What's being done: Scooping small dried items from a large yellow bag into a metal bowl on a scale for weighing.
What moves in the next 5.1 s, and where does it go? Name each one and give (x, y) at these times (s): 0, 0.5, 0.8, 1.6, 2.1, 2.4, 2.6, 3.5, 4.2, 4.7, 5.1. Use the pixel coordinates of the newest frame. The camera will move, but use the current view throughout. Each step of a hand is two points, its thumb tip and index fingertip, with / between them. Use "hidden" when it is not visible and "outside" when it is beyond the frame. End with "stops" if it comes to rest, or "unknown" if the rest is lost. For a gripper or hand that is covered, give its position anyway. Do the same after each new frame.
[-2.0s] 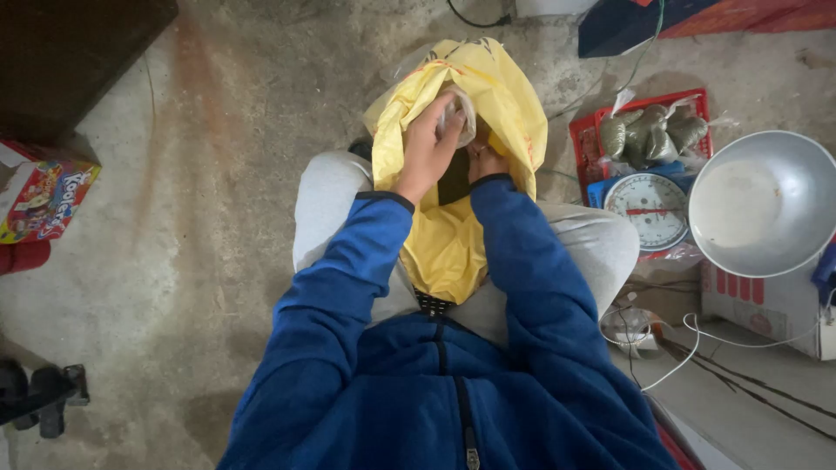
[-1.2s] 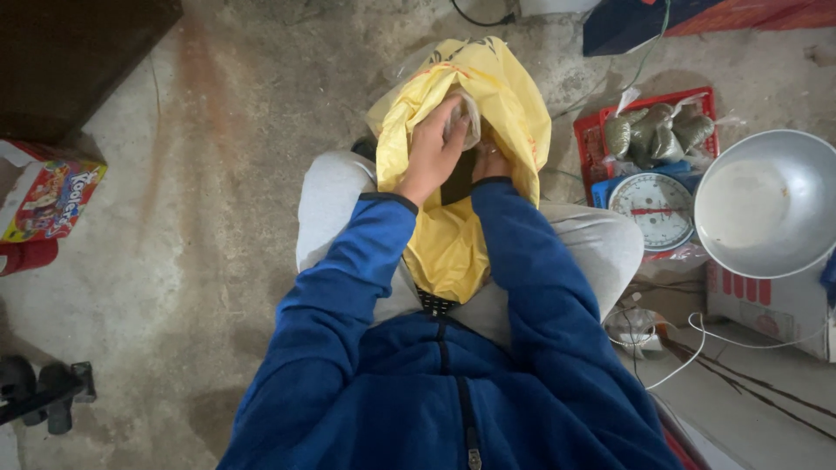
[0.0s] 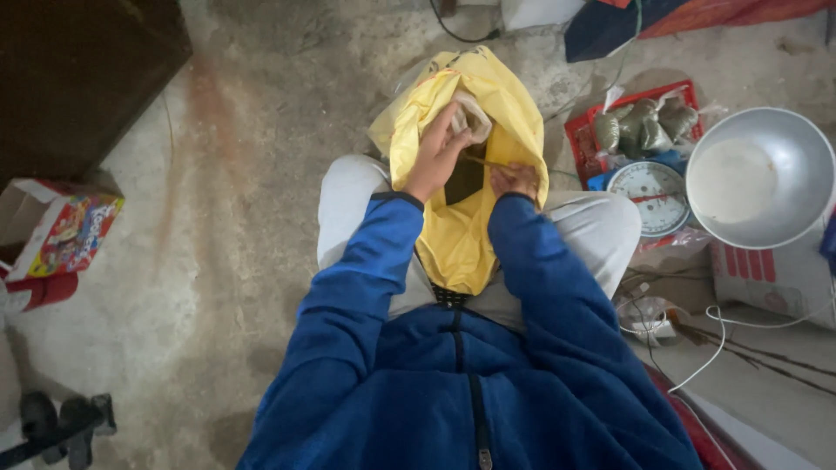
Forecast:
long gold spoon: (483, 162) (512, 192) (532, 197) (534, 188) (530, 188) (526, 187) (521, 188) (490, 178) (468, 193) (481, 181) (494, 183)
small clear plastic bag: (470, 120) (471, 134) (476, 146) (465, 145) (463, 145) (459, 144) (459, 144) (471, 152) (472, 147) (472, 125) (472, 124)
left hand: (466, 130)/(454, 102) (470, 140)/(469, 114) (473, 157)/(482, 132) (474, 189)/(485, 163) (476, 184)/(482, 159) (476, 181)/(479, 158) (478, 182)/(480, 157) (478, 158)/(473, 139) (479, 155)/(478, 130) (479, 137)/(468, 103) (470, 131)/(465, 101)
right hand: (516, 164)/(515, 167) (581, 205)/(560, 209) (622, 214)/(597, 213) (605, 200)/(581, 199) (595, 207)/(576, 203) (580, 210)/(568, 205) (570, 213)/(560, 208) (501, 185)/(495, 176) (473, 191)/(478, 186) (521, 187)/(517, 185) (547, 195)/(531, 190)

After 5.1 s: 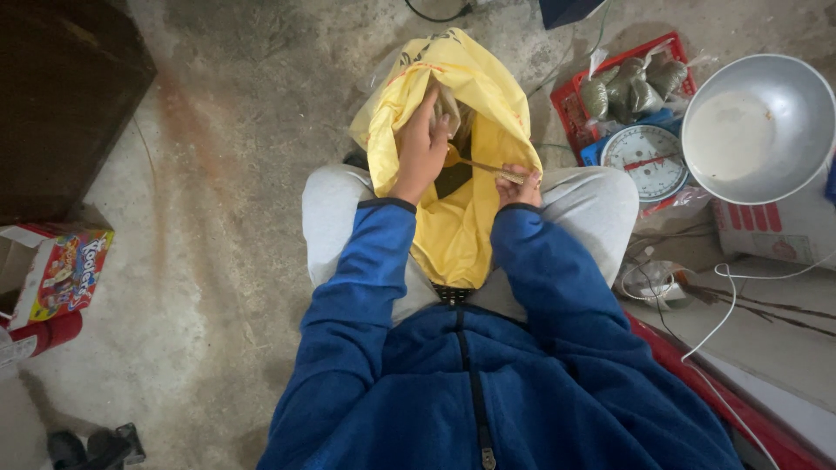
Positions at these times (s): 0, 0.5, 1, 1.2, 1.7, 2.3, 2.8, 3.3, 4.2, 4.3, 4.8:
long gold spoon: (479, 166) (496, 183) (515, 171) (510, 159) (492, 164) (482, 165) hidden hidden (475, 153) (476, 151) (482, 140)
small clear plastic bag: (445, 111) (442, 118) (442, 139) (445, 146) (446, 146) (438, 126) (435, 120) (435, 137) (435, 134) (435, 134) (435, 155)
left hand: (445, 118)/(435, 87) (433, 126)/(434, 95) (449, 149)/(447, 120) (457, 158)/(454, 128) (456, 152)/(442, 122) (449, 127)/(434, 107) (461, 126)/(440, 102) (440, 134)/(443, 129) (443, 141)/(435, 119) (445, 142)/(434, 123) (446, 158)/(436, 145)
right hand: (536, 171)/(518, 167) (577, 173)/(555, 179) (609, 182)/(579, 174) (600, 182)/(572, 174) (533, 209)/(518, 194) (520, 162)/(506, 160) (469, 173)/(458, 169) (482, 167)/(467, 164) (506, 162)/(499, 153) (510, 160)/(502, 152) (540, 162)/(523, 157)

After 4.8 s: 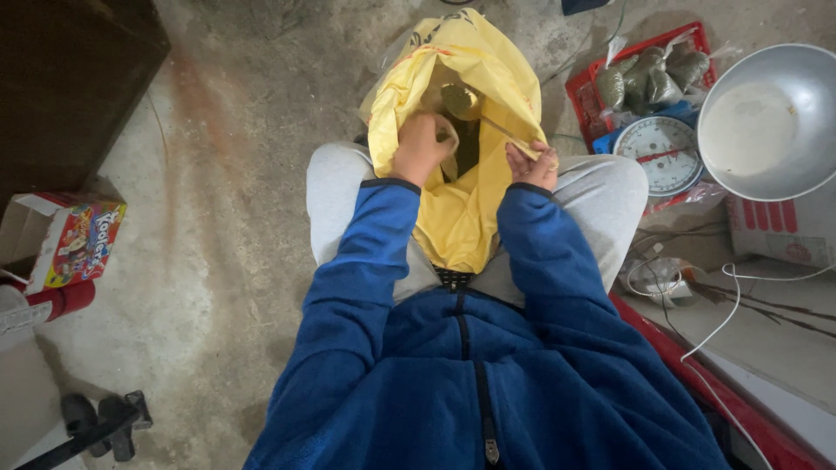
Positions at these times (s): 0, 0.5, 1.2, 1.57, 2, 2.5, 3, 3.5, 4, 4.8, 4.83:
long gold spoon: (494, 125) (500, 129) (503, 124) (482, 136) (473, 141) (464, 145) (474, 147) (486, 158) (509, 167) (482, 158) (481, 160)
small clear plastic bag: (445, 138) (448, 131) (450, 126) (451, 113) (454, 107) (453, 104) (449, 99) (447, 101) (448, 123) (451, 134) (453, 134)
left hand: (456, 142)/(447, 128) (462, 134)/(447, 119) (460, 131)/(446, 107) (462, 120)/(445, 96) (461, 114)/(447, 89) (460, 107)/(446, 81) (458, 105)/(440, 79) (438, 110)/(441, 82) (454, 131)/(456, 102) (458, 147)/(461, 116) (459, 147)/(460, 116)
right hand: (552, 149)/(534, 144) (570, 152)/(552, 148) (550, 154)/(534, 144) (492, 140)/(491, 139) (476, 154)/(480, 144) (494, 150)/(482, 143) (527, 161)/(509, 158) (552, 173)/(536, 175) (598, 176)/(576, 179) (497, 198)/(498, 191) (490, 200)/(491, 192)

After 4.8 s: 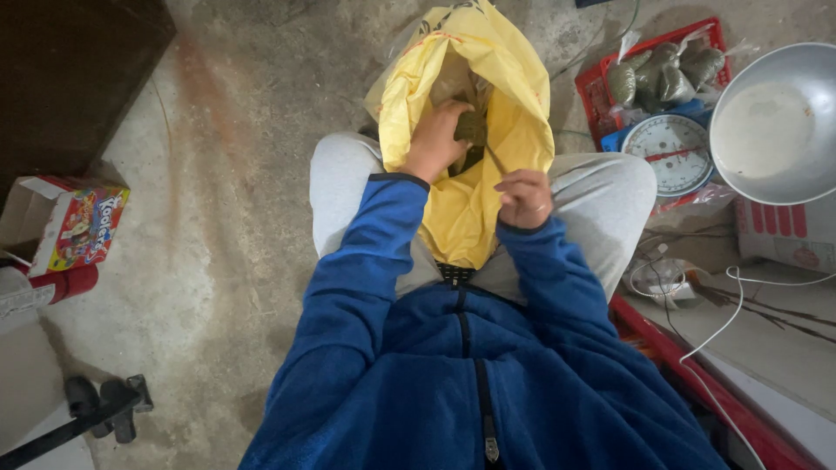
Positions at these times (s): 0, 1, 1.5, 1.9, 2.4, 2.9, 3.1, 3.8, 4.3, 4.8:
long gold spoon: (492, 155) hidden hidden hidden (492, 128) (500, 131) (520, 132) (486, 122) (487, 125) (504, 138)
small clear plastic bag: (464, 128) (458, 99) (462, 95) (464, 96) (460, 85) (449, 78) (448, 81) (461, 100) (461, 102) (450, 107)
left hand: (470, 141)/(472, 110) (460, 107)/(459, 71) (467, 107)/(464, 72) (473, 108)/(465, 74) (470, 92)/(456, 57) (446, 77)/(448, 52) (450, 88)/(453, 57) (462, 116)/(465, 77) (463, 118)/(465, 78) (452, 113)/(455, 119)
right hand: (500, 197)/(502, 188) (489, 153)/(483, 143) (478, 153)/(477, 155) (485, 148)/(482, 144) (546, 137)/(522, 133) (582, 141)/(546, 138) (614, 137)/(578, 137) (500, 153)/(504, 148) (497, 162)/(496, 156) (555, 146)/(541, 137)

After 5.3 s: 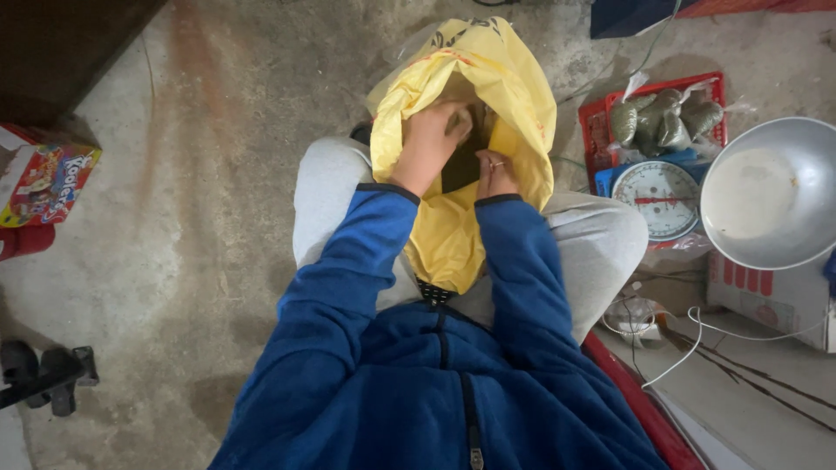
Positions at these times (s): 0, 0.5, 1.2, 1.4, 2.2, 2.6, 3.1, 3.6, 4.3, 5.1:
long gold spoon: hidden hidden (482, 154) (485, 156) (504, 176) (529, 178) (533, 150) (526, 153) (529, 153) (533, 156)
small clear plastic bag: (458, 123) (460, 113) (450, 97) (449, 97) (452, 113) (453, 126) (451, 169) (451, 170) (458, 168) (461, 168)
left hand: (469, 122)/(468, 113) (475, 114)/(473, 94) (452, 98)/(455, 72) (444, 100)/(454, 72) (446, 117)/(466, 93) (459, 130)/(467, 106) (461, 173)/(458, 154) (461, 169)/(459, 158) (464, 169)/(456, 155) (465, 176)/(464, 160)
right hand: (484, 153)/(481, 152) (492, 163)/(487, 154) (531, 178)/(506, 171) (534, 176)/(518, 174) (570, 195)/(552, 201) (628, 196)/(605, 199) (638, 138)/(618, 145) (626, 135)/(606, 141) (626, 140)/(604, 145) (623, 145)/(602, 148)

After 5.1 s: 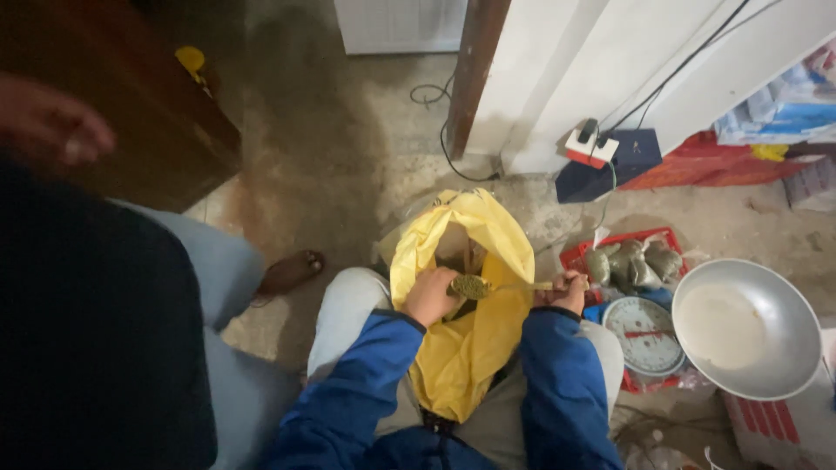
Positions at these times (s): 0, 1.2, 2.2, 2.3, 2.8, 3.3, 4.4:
long gold spoon: (515, 286) (513, 291) (505, 293) (504, 294) (516, 285) (488, 289) (472, 263)
left hand: (459, 300)/(458, 288) (459, 300)/(458, 293) (454, 303)/(453, 301) (454, 294)/(454, 293) (464, 294)/(462, 272) (462, 289)/(460, 262) (449, 307)/(448, 301)
right hand: (585, 277)/(569, 279) (583, 277)/(565, 278) (544, 303)/(538, 309) (540, 290)/(539, 292) (584, 286)/(572, 282) (532, 313)/(516, 303) (475, 280)/(466, 274)

